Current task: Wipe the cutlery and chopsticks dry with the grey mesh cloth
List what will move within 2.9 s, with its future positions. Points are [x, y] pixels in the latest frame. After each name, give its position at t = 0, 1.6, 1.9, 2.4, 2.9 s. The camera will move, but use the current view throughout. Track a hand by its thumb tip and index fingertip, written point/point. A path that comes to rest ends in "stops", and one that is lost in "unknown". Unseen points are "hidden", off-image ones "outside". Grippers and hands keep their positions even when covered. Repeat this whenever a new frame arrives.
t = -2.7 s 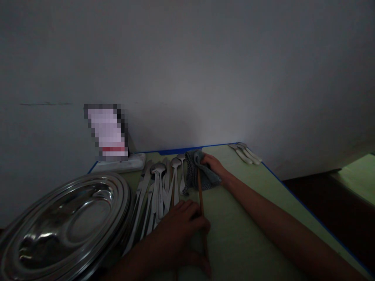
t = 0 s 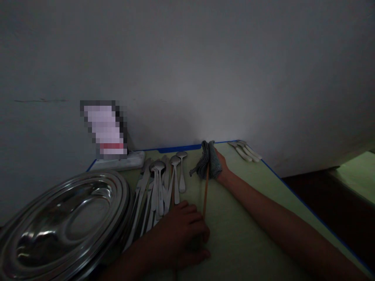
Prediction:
left hand: [209, 260]/[206, 246] [208, 251]/[205, 243] [210, 252]/[205, 242] [210, 249]/[205, 242] [209, 249]/[204, 242]

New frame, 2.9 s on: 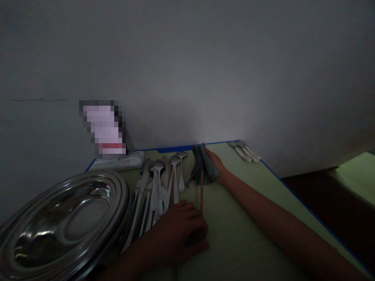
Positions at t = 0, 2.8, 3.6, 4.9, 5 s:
grey mesh cloth: [205, 165] [206, 163] [200, 168] [199, 171] [198, 172]
left hand: [208, 249]/[203, 242] [200, 244]/[204, 241] [205, 242]/[204, 238] [205, 234]/[211, 228] [204, 231]/[210, 225]
right hand: [203, 146]/[197, 151] [204, 148]/[200, 149] [199, 150]/[196, 154] [196, 154]/[193, 154] [195, 154]/[192, 155]

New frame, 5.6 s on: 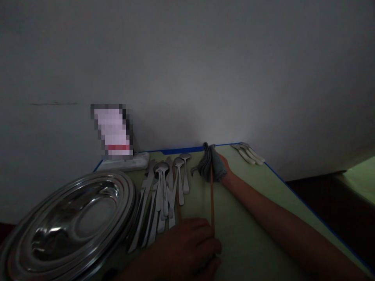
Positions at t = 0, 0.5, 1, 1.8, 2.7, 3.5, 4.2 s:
grey mesh cloth: [212, 164] [204, 169] [208, 169] [226, 173] [234, 186] [229, 200] [229, 190]
long wooden chopstick: [212, 199] [208, 191] [207, 177] [217, 120] [131, 106] [203, 164] [163, 121]
left hand: [214, 259]/[216, 254] [217, 235]/[210, 229] [200, 213]/[202, 217] [185, 107]/[191, 120] [158, 118]/[161, 129] [188, 149]/[196, 154] [179, 122]/[182, 126]
right hand: [211, 148]/[209, 152] [207, 152]/[203, 159] [214, 144]/[205, 153] [221, 138]/[208, 161] [220, 172]/[215, 180] [215, 185]/[214, 194] [218, 170]/[217, 179]

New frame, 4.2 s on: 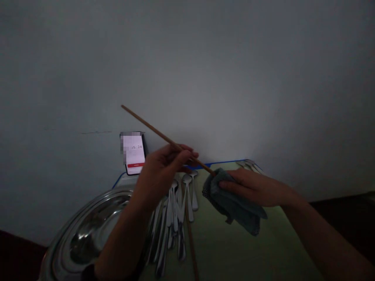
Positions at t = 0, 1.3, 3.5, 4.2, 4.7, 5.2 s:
grey mesh cloth: [231, 203] [212, 172] [223, 168] [219, 214] stops
long wooden chopstick: [179, 148] [198, 187] hidden [234, 155] [250, 186] [255, 186]
left hand: [190, 151]/[193, 153] [202, 182]/[197, 197] unknown
right hand: [221, 186]/[221, 194] [221, 157]/[213, 157] [234, 155]/[229, 153] [232, 150]/[225, 154] [246, 185]/[248, 186] [253, 183]/[257, 187]

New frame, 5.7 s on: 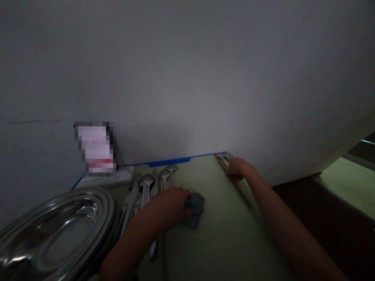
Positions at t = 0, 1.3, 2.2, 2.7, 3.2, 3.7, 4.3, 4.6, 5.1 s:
long wooden chopstick: [165, 242] [165, 242] [165, 242] [162, 236] [171, 231] [180, 226] [173, 230] [172, 228] [171, 233]
left hand: [188, 212]/[190, 203] [182, 202]/[185, 194] [161, 200]/[162, 199] [165, 198]/[162, 195] unknown
right hand: [229, 175]/[229, 176] [225, 172]/[227, 172] [194, 211]/[195, 200] [194, 211]/[195, 199] [195, 210]/[196, 198] [197, 212]/[174, 191] [197, 213]/[178, 198] stops

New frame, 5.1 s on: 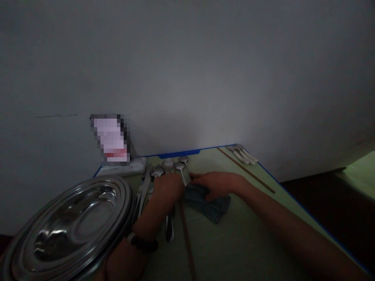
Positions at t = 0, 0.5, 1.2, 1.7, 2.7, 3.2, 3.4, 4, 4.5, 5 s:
grey mesh cloth: [207, 204] [204, 210] [194, 182] [206, 186] [187, 138] [167, 148] [182, 143] [209, 142] [196, 146] [222, 139]
long wooden chopstick: [183, 219] [168, 214] [164, 206] [158, 211] [130, 212] [153, 207] [156, 185] [173, 178] [170, 172] [186, 167]
left hand: [182, 182]/[178, 185] [174, 176]/[171, 179] [175, 164]/[173, 166] [184, 172]/[180, 178] [159, 156]/[158, 166] [170, 162]/[173, 159] [175, 167]/[177, 166] [193, 160]/[189, 159] [183, 161]/[182, 165] [177, 185]/[175, 189]
right hand: [208, 201]/[188, 187] [205, 208]/[184, 193] [196, 191]/[193, 173] [208, 181]/[203, 179] [196, 134]/[188, 127] [173, 134]/[162, 140] [188, 132]/[185, 133] [209, 126]/[211, 133] [203, 128]/[204, 131] [228, 117]/[231, 119]

